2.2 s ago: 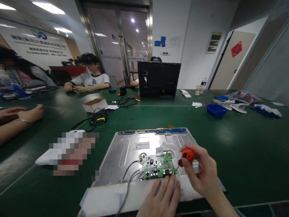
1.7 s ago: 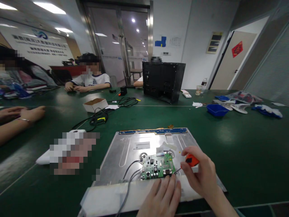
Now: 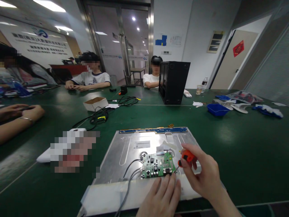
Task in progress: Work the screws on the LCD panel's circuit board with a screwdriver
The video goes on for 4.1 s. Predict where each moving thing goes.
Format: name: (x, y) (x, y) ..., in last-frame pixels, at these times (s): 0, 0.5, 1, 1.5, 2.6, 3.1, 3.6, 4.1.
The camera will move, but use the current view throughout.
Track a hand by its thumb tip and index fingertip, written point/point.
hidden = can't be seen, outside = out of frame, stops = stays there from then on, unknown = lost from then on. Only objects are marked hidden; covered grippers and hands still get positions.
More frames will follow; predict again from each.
right hand: (183, 159)/(181, 148) (182, 159)/(182, 145) (182, 158)/(183, 150) (187, 158)/(182, 144) (179, 158)/(181, 147) (181, 156)/(181, 141) (185, 155)/(181, 143) (181, 156)/(184, 144)

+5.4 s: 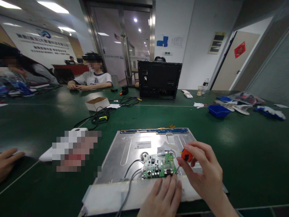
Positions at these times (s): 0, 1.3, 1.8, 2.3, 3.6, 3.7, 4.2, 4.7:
left hand: (186, 212)/(180, 183) (185, 209)/(180, 183) (185, 210)/(180, 183) (185, 210)/(180, 183) (185, 210)/(180, 183) (185, 210)/(180, 183) (186, 206)/(180, 184) (185, 205)/(180, 183)
right hand: (183, 156)/(183, 149) (185, 156)/(186, 149) (187, 158)/(186, 147) (189, 156)/(186, 149) (190, 157)/(186, 147) (190, 158)/(186, 146) (187, 157)/(186, 150) (186, 158)/(186, 148)

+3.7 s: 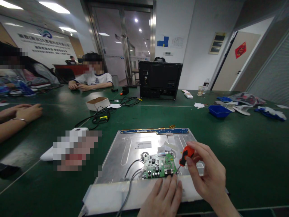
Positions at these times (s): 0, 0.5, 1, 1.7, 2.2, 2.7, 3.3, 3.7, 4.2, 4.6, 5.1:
right hand: (191, 158)/(187, 146) (188, 157)/(187, 150) (187, 158)/(187, 148) (187, 158)/(187, 147) (189, 158)/(190, 147) (186, 156)/(190, 149) (185, 158)/(189, 149) (187, 158)/(189, 148) (185, 158)/(189, 147) stops

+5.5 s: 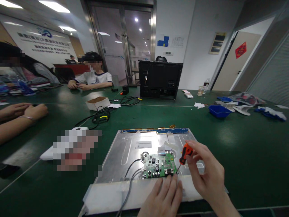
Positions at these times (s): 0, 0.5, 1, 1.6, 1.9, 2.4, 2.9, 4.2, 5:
orange and black screwdriver: (184, 157) (188, 158) (188, 158) (188, 158) (185, 156) (187, 157) (190, 158) (187, 157) (186, 157)
right hand: (190, 158)/(187, 145) (186, 159)/(192, 148) (186, 158)/(191, 148) (186, 157)/(192, 148) (190, 155)/(188, 145) (189, 155)/(190, 147) (186, 158)/(193, 149) (186, 157)/(189, 147) (189, 156)/(186, 145)

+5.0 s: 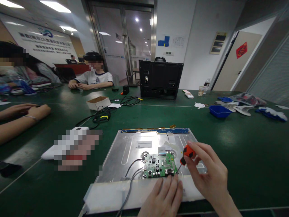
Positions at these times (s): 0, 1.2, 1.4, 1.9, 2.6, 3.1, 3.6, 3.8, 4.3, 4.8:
left hand: (183, 207)/(181, 184) (185, 211)/(181, 183) (184, 210)/(181, 183) (184, 208)/(181, 185) (185, 207)/(181, 184) (183, 210)/(181, 184) (172, 178)/(174, 175) (176, 172)/(178, 169) (177, 169)/(180, 168) (176, 172)/(178, 172)

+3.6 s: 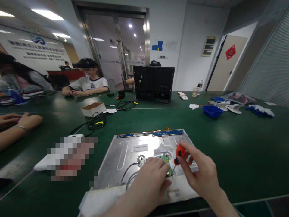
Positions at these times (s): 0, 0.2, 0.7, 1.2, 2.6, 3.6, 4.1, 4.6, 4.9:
left hand: (167, 180)/(169, 177) (171, 173)/(173, 171) (172, 171)/(175, 170) (171, 174)/(173, 173) (171, 174)/(176, 173) (171, 173)/(174, 173) (171, 175)/(174, 175) (171, 174)/(176, 171) (171, 175)/(175, 172)

